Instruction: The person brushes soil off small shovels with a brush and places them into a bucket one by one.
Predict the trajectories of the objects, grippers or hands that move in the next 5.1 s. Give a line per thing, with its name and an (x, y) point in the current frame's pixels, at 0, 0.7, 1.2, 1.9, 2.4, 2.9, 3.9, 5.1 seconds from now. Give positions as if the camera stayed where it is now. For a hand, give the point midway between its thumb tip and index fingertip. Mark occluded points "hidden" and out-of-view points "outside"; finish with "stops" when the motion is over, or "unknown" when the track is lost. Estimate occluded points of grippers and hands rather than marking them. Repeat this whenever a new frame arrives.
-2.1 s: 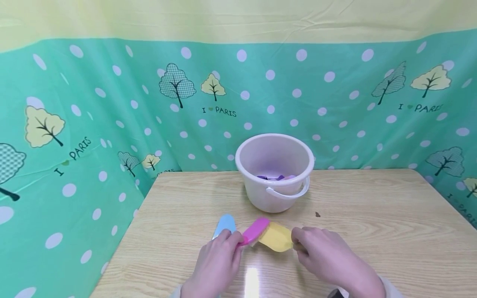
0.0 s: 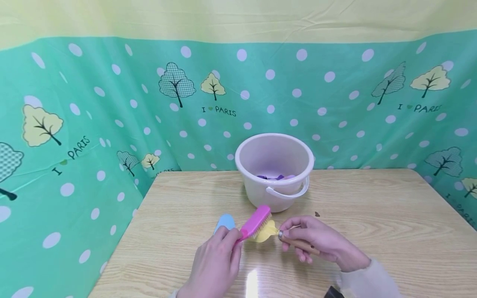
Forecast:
pink brush: (250, 228) (240, 225) (245, 225) (244, 227) (238, 224) (237, 227) (235, 225) (231, 222)
yellow shovel with wooden handle: (279, 233) (283, 232) (282, 234) (280, 236) (284, 235) (284, 234) (294, 193) (277, 157)
left hand: (239, 245) (231, 243) (235, 242) (234, 243) (229, 240) (229, 241) (227, 237) (222, 234)
right hand: (281, 237) (287, 236) (286, 237) (284, 239) (288, 239) (291, 238) (306, 202) (283, 163)

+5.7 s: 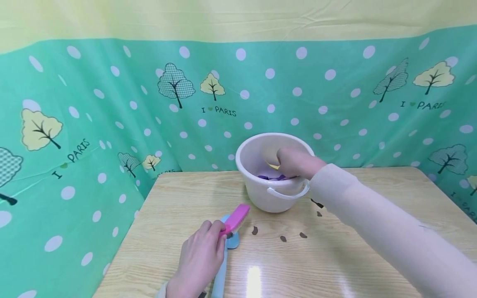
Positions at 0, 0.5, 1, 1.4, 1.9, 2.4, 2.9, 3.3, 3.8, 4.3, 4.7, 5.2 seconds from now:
pink brush: (232, 223) (232, 224) (231, 224) (229, 222) (227, 220) (222, 218) (219, 217) (215, 216) stops
left hand: (222, 236) (223, 236) (222, 236) (219, 234) (217, 233) (212, 230) (209, 229) (205, 228) (199, 226) stops
right hand: (281, 170) (280, 175) (280, 172) (277, 167) (275, 175) (272, 199) (251, 237) (234, 253) (225, 263) (216, 273) (214, 284) (232, 276)

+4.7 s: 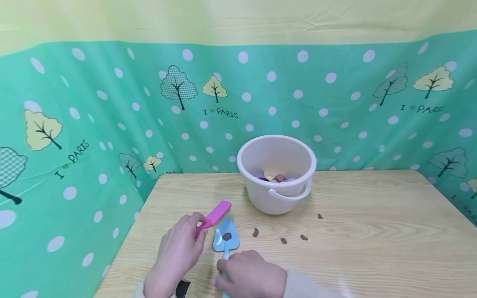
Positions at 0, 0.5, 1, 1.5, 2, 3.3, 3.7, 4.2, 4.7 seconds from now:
pink brush: (213, 219) (214, 219) (215, 219) (215, 219) (217, 219) (235, 222) (246, 227) (256, 236) (255, 237)
light blue shovel: (227, 251) (233, 249) (234, 245) (234, 244) (240, 242) (273, 235) (281, 235) (282, 237) (287, 239)
brown piece of soil: (227, 237) (227, 234) (227, 234) (227, 234) (229, 235) (259, 229) (266, 230) hidden hidden
left hand: (201, 229) (203, 230) (203, 230) (204, 230) (205, 230) (222, 236) (232, 240) (245, 248) (245, 249)
right hand: (215, 286) (233, 278) (244, 266) (242, 258) (245, 252) (281, 244) (290, 245) (292, 248) (296, 248)

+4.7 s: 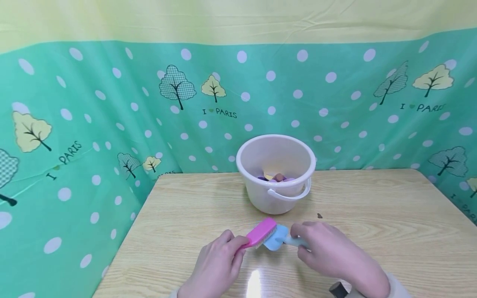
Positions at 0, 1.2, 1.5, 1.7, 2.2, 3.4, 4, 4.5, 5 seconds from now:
pink brush: (254, 238) (261, 235) (263, 238) (261, 236) (250, 232) (233, 217) (250, 226) (257, 229) (250, 227)
light blue shovel: (287, 239) (291, 239) (287, 237) (286, 237) (286, 239) (281, 241) (276, 233) (274, 232) (278, 230)
left hand: (244, 250) (248, 247) (251, 251) (249, 251) (240, 246) (223, 232) (237, 242) (246, 246) (239, 243)
right hand: (296, 248) (302, 248) (297, 248) (297, 248) (296, 248) (296, 244) (289, 235) (286, 237) (291, 234)

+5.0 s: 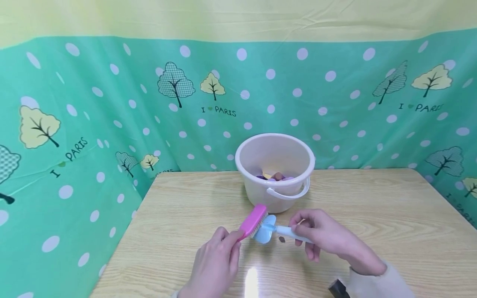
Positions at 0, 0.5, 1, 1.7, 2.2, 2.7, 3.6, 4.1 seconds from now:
pink brush: (249, 226) (247, 224) (255, 227) (242, 223) (235, 221) (228, 216) (222, 217) (219, 218)
light blue shovel: (277, 229) (280, 229) (276, 229) (278, 227) (279, 228) (278, 229) (287, 178) (287, 163)
left hand: (238, 242) (237, 239) (245, 245) (233, 238) (225, 234) (214, 228) (209, 226) (207, 227)
right hand: (290, 233) (294, 234) (287, 234) (294, 232) (295, 233) (297, 234) (305, 184) (298, 163)

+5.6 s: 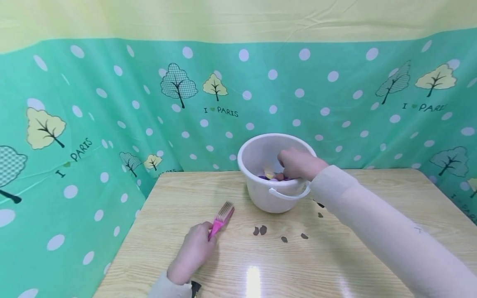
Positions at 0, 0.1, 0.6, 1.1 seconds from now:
right hand: (280, 174) (279, 175) (283, 174) (287, 155)

